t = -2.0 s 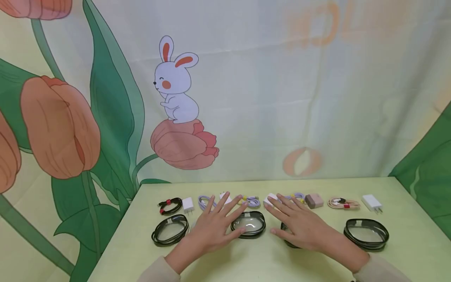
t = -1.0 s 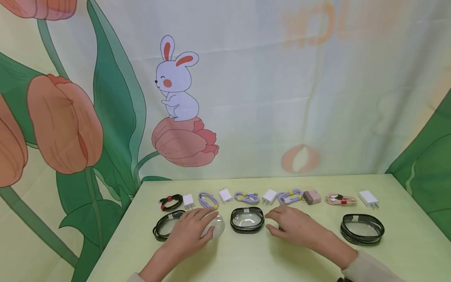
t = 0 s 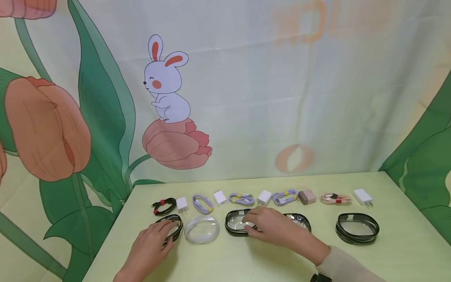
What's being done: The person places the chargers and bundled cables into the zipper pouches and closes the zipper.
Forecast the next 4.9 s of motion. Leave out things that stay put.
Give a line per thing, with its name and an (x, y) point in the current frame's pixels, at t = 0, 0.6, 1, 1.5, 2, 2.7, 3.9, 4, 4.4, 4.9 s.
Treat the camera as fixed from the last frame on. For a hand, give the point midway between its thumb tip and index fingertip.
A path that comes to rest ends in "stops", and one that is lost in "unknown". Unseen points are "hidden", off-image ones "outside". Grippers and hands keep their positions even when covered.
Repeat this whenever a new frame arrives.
clear zipper pouch with black trim: (168, 228) (168, 228) (168, 228) (168, 228) (168, 228) (165, 231) (159, 237) stops
left hand: (176, 221) (170, 219) (171, 222) (170, 224) (173, 225) (172, 222) (170, 225) (168, 224) stops
right hand: (237, 216) (218, 214) (204, 214) (195, 215) (188, 215) (183, 207) (172, 194) (171, 196) (166, 197) (166, 202)

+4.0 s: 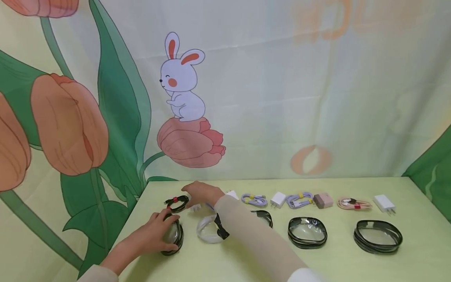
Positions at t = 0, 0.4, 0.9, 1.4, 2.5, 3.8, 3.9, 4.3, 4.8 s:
clear zipper pouch with black trim: (172, 236) (172, 237) (171, 237) (171, 236) (172, 236) (174, 230) stops
coiled black cable with red tie: (177, 204) (177, 204) (174, 205) (174, 206) (178, 200) (189, 202) (189, 203) (188, 212) (180, 222)
left hand: (180, 222) (178, 221) (178, 222) (179, 221) (179, 221) (179, 213) stops
right hand: (183, 193) (178, 195) (178, 199) (178, 200) (179, 193) (190, 192) (189, 193) (187, 201) (179, 208)

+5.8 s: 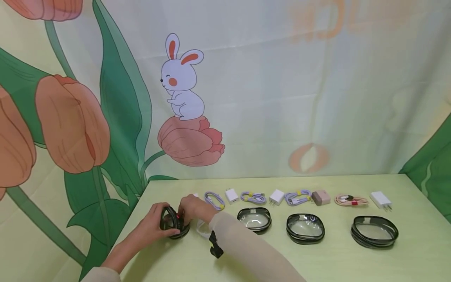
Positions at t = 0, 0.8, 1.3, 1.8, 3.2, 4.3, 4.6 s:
white charger plug: (194, 202) (194, 202) (194, 202) (191, 200) (187, 192) (182, 208) (175, 215)
right hand: (183, 212) (189, 192) (187, 190) (188, 192) (185, 188) (181, 201) (182, 206)

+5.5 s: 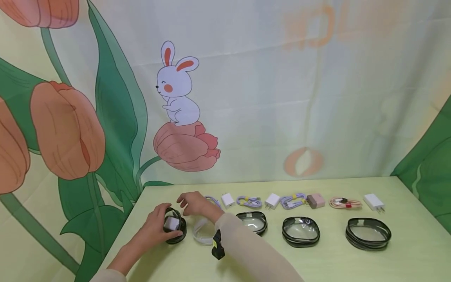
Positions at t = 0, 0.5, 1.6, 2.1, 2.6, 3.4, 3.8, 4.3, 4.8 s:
left hand: (177, 209) (173, 209) (170, 218) (173, 217) (171, 220) (170, 221) (173, 221) (175, 214) (177, 213)
right hand: (181, 201) (184, 199) (185, 204) (183, 206) (180, 211) (182, 214) (183, 214) (186, 212) (187, 211)

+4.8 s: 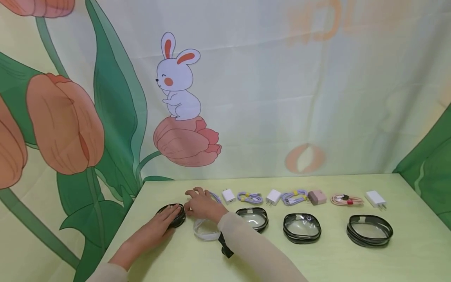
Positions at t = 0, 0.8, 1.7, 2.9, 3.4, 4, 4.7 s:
left hand: (178, 209) (182, 205) (176, 205) (175, 211) (175, 209) (172, 217) (175, 214)

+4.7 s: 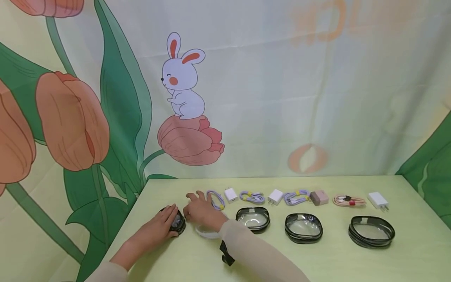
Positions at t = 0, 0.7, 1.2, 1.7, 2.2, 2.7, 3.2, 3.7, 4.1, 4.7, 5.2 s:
clear zipper pouch with black trim: (173, 221) (173, 220) (172, 222) (171, 220) (171, 218) (171, 215) (171, 217) (173, 217) (172, 217) (165, 217) (165, 217)
left hand: (178, 212) (178, 211) (173, 213) (174, 211) (175, 210) (175, 205) (175, 208) (176, 209) (174, 210) (196, 209) (208, 212)
right hand: (186, 210) (187, 211) (186, 211) (184, 216) (186, 213) (180, 216) (186, 210) (194, 206) (199, 204) (219, 199) (229, 200)

